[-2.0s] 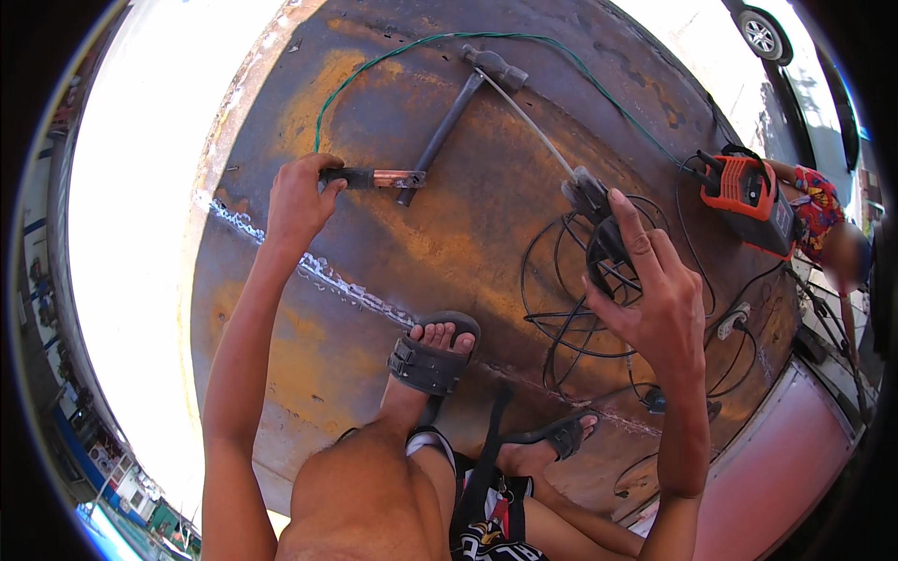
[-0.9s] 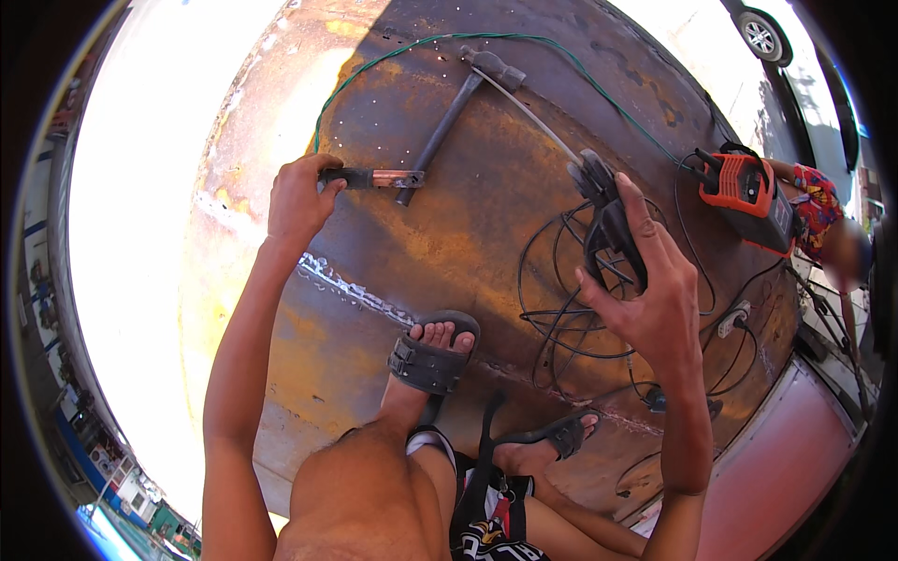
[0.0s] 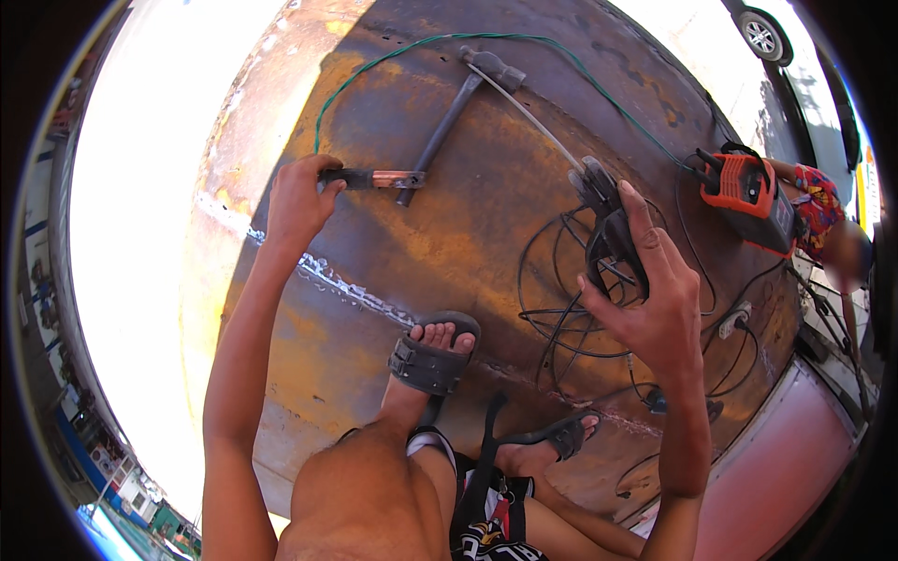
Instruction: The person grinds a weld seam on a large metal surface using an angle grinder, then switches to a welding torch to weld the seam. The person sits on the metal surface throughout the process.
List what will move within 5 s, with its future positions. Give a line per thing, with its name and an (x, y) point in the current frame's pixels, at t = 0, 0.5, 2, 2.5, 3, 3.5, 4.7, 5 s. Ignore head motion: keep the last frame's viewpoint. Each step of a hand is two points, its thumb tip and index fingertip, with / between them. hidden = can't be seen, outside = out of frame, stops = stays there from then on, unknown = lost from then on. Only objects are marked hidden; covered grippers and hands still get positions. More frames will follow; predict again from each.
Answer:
black electrode holder with welding rod: (608, 213) (601, 208) (581, 216) (583, 218) (622, 234) (543, 272) (537, 262) (538, 262)
left hand: (337, 182)/(337, 164) (340, 182)/(339, 164) (340, 181)/(340, 164) (338, 182)/(338, 165) (395, 184)/(389, 159) (548, 322)/(557, 296) (545, 300)/(552, 290) (547, 300)/(554, 292)
right hand: (597, 281)/(625, 182) (597, 276)/(618, 178) (596, 281)/(596, 193) (601, 284)/(600, 195) (593, 286)/(651, 195) (546, 309)/(568, 247) (550, 303)/(562, 236) (551, 304)/(563, 237)

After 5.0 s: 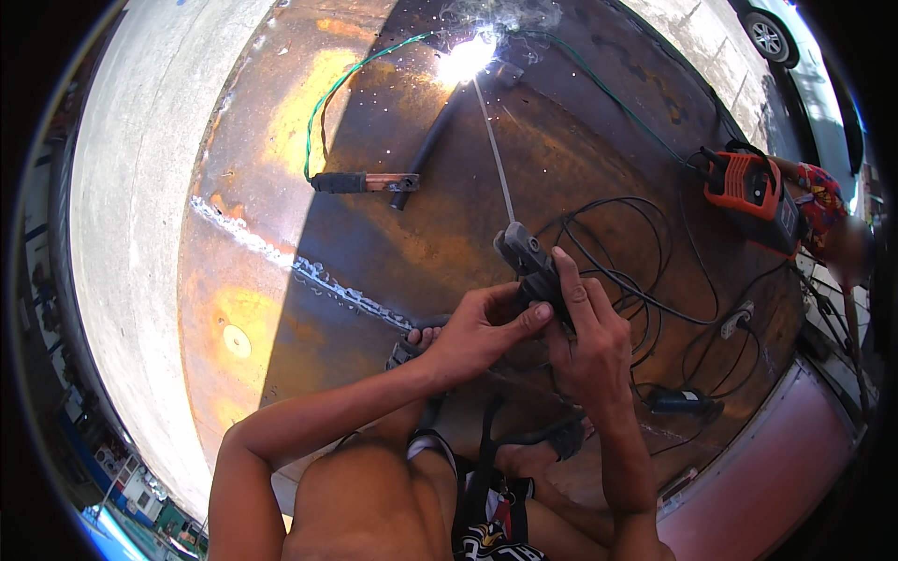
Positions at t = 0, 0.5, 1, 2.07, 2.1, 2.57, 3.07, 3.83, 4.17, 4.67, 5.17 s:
black electrode holder with welding rod: (535, 269) (536, 270) (537, 268) (495, 252) (492, 250) (589, 216) (619, 145) (645, 118) (590, 65) (703, 238) (609, 212)
left hand: (544, 309)/(551, 299) (547, 308)/(554, 301) (547, 308)/(556, 299) (492, 275)/(506, 279) (491, 273)/(506, 278) (516, 351)/(501, 324) unknown
right hand: (548, 311)/(560, 244) (548, 309)/(562, 246) (548, 311)/(562, 246) (516, 307)/(544, 233) (516, 306)/(545, 232) (587, 275)/(617, 228) (631, 208)/(650, 167) (638, 139)/(661, 131) (601, 111)/(628, 100) (701, 300)/(714, 242) (634, 270)/(626, 207)

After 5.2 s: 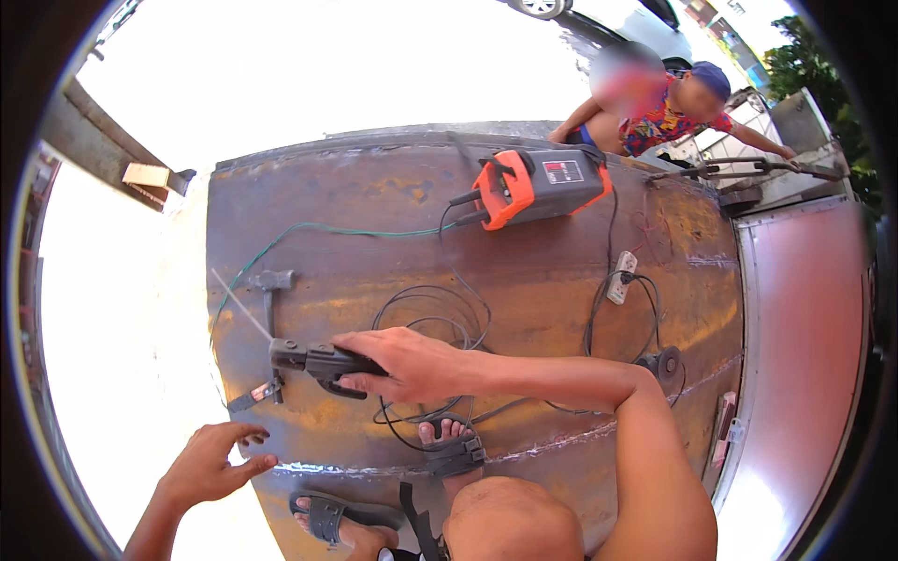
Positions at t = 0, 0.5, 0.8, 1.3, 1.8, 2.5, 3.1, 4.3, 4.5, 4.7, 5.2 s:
black electrode holder with welding rod: (320, 360) (388, 314) (358, 356) (369, 364) stops
left hand: (281, 454)/(267, 433) (329, 369)/(360, 364) (317, 370)/(351, 354) (371, 390)/(377, 373) stops
right hand: (353, 381)/(345, 342) (400, 343)/(392, 299) (377, 376)/(360, 332) (388, 385)/(362, 343) stops

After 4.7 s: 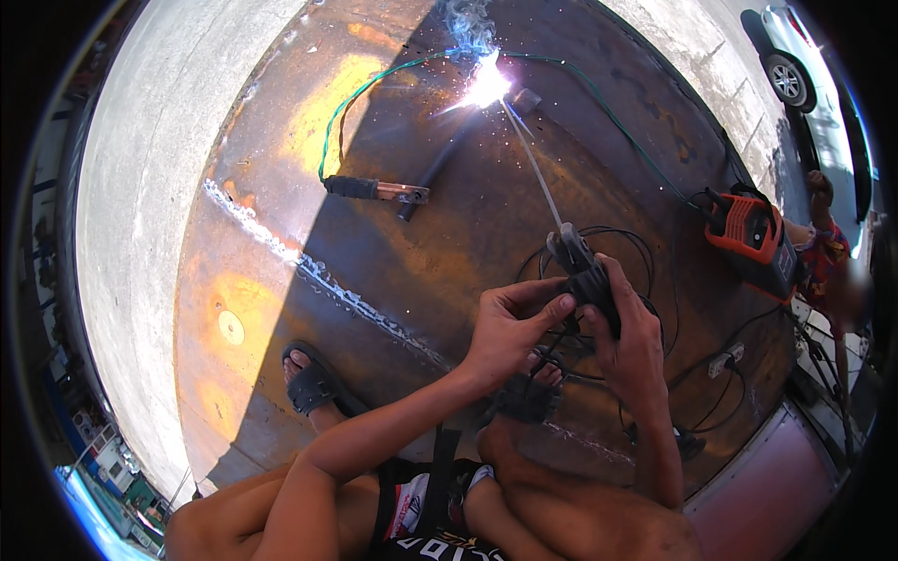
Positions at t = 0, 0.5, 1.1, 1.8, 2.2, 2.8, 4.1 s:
black electrode holder with welding rod: (582, 272) (583, 271) (583, 270) (583, 269) (583, 268) (581, 266) (647, 285)
right hand: (585, 306)/(606, 250) (584, 305)/(605, 250) (585, 304)/(605, 248) (585, 304)/(606, 248) (585, 303)/(605, 248) (585, 300)/(604, 244) (635, 311)/(664, 267)

